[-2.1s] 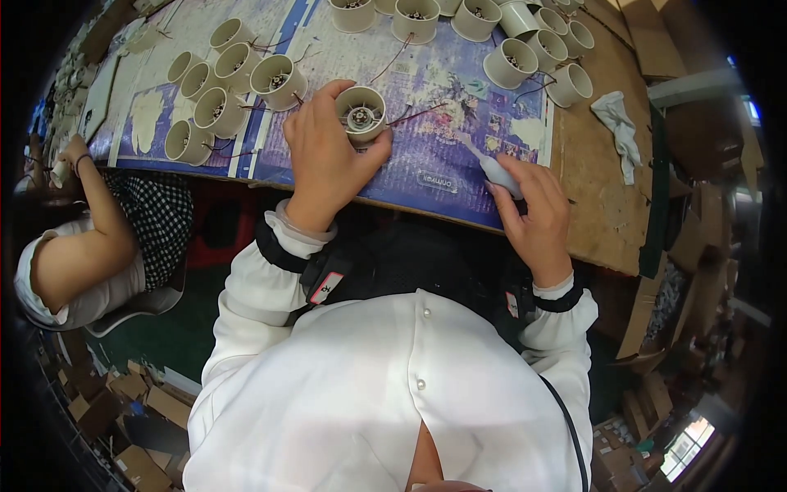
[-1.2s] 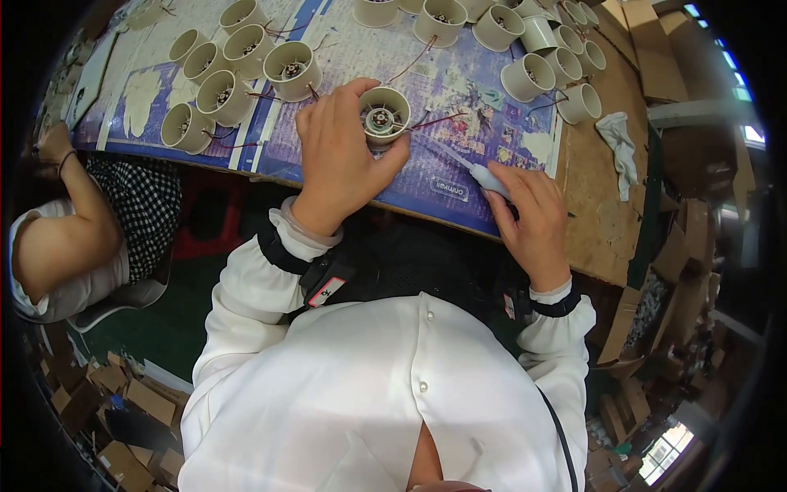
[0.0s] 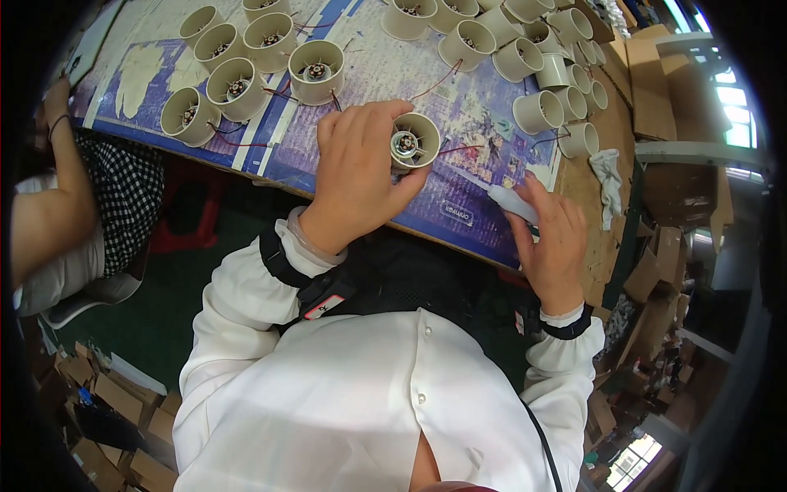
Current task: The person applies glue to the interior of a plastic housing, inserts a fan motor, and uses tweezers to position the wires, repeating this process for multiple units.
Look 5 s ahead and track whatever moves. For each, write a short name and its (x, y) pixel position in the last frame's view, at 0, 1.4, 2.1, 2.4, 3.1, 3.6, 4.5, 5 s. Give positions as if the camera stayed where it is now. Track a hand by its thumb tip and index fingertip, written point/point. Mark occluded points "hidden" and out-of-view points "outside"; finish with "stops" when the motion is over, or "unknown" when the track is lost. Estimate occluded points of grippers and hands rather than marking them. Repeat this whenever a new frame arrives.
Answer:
cream plastic motor housing: (413, 141) (414, 142) (413, 142) (412, 141) (408, 139) (346, 146) (294, 109) (294, 109)
cream plastic motor housing: (537, 112) (537, 112) (537, 112) (537, 112) (537, 112) (537, 112) (537, 112) (437, 152)
small glue bottle with long nozzle: (512, 202) (519, 200) (518, 200) (519, 201) (532, 207) (579, 211) (593, 224) (593, 224)
right hand: (515, 212)/(526, 174) (522, 209)/(535, 170) (526, 211)/(537, 170) (524, 211)/(536, 171) (532, 219)/(556, 183) (575, 215)/(582, 191) (551, 170)/(571, 144) (451, 163)/(451, 141)

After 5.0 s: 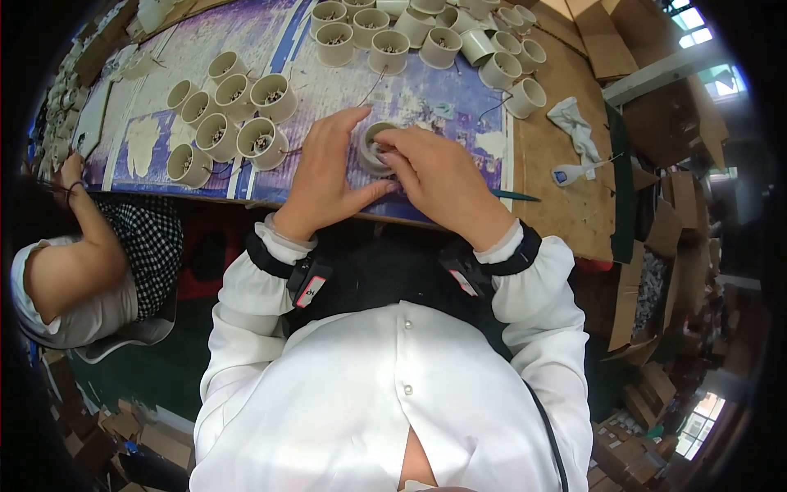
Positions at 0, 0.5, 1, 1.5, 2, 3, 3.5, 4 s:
cream plastic motor housing: (380, 146) (360, 159) (358, 162) (362, 162) (363, 161) (374, 164) stops
dark green tweezers: (514, 196) (514, 196) (514, 196) (514, 196) (496, 177) (463, 146) (396, 133) (401, 125)
left hand: (385, 171)/(369, 110) (378, 189)/(365, 130) (380, 191)/(364, 136) (376, 171)/(372, 136) (378, 172)/(371, 135) (387, 174)/(381, 138) stops
right hand: (397, 153)/(391, 135) (401, 179)/(394, 162) (398, 180)/(395, 168) (405, 188)/(397, 180) (455, 197)/(448, 182) (461, 161)/(459, 150) (399, 157)/(396, 142) (400, 153)/(398, 137)

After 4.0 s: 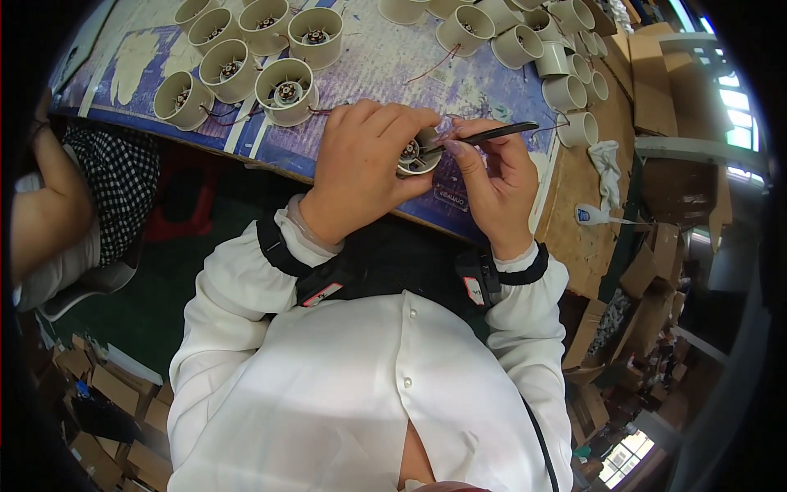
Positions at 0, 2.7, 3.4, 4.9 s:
cream plastic motor housing: (418, 151) (414, 149) (417, 148) (385, 124)
small glue bottle with long nozzle: (590, 215) (590, 215) hidden (506, 201)
dark green tweezers: (488, 134) (490, 138) (579, 190) (536, 203)
left hand: (421, 166)/(434, 121) (418, 165)/(431, 122) (419, 164)/(433, 121) (404, 145)/(403, 95)
right hand: (449, 148)/(454, 130) (447, 149)/(454, 134) (563, 197)/(572, 184) (504, 214)/(518, 191)

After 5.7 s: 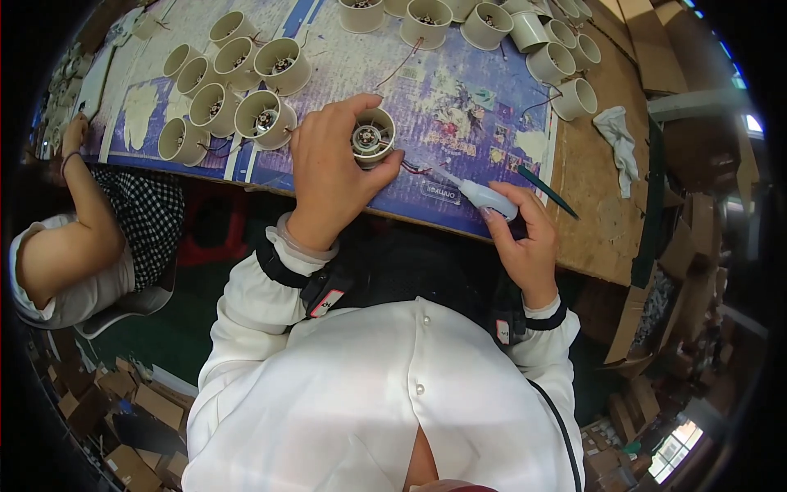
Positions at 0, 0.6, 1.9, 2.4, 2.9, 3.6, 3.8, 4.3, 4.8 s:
cream plastic motor housing: (370, 135) (379, 137) (381, 136) (379, 136) (343, 116) (279, 61) (265, 52) (262, 48) (255, 47)
small glue bottle with long nozzle: (497, 195) (487, 199) hidden (560, 197) (578, 185) (594, 190) (592, 188) (592, 193) (611, 188)
cream plastic motor housing: (282, 65) (282, 65) (282, 65) (282, 65) (282, 65) (256, 34) (241, 30) (244, 23) (240, 18)
cream plastic motor housing: (214, 108) (214, 108) (214, 108) (214, 108) (214, 108) (182, 105) (173, 99) (168, 95) (168, 95)
left hand: (389, 152)/(376, 100) (393, 154)/(381, 103) (396, 153)/(384, 102) (406, 160)/(381, 99) (384, 132)/(383, 98) (301, 58)/(285, 27) (288, 47)/(269, 21) (287, 52)/(278, 19) (287, 55)/(272, 13)

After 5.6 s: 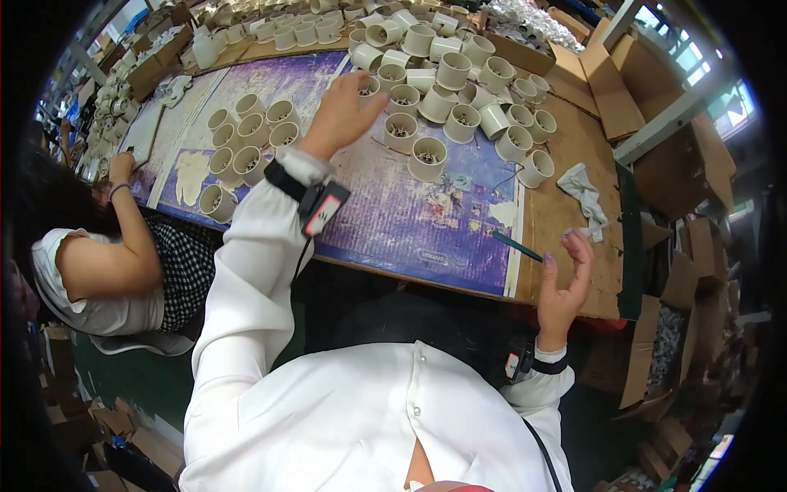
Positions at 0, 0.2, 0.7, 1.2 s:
cream plastic motor housing: (366, 91) (366, 95) (405, 172) (402, 170)
cream plastic motor housing: (428, 159) (428, 159) (444, 185) (433, 227)
left hand: (386, 100)/(371, 80) (380, 96)/(372, 85) (411, 180)/(417, 150) (397, 194)/(398, 147)
right hand: (546, 256)/(565, 236) (508, 250)/(521, 224) (454, 204)/(455, 187) (467, 225)/(454, 218)

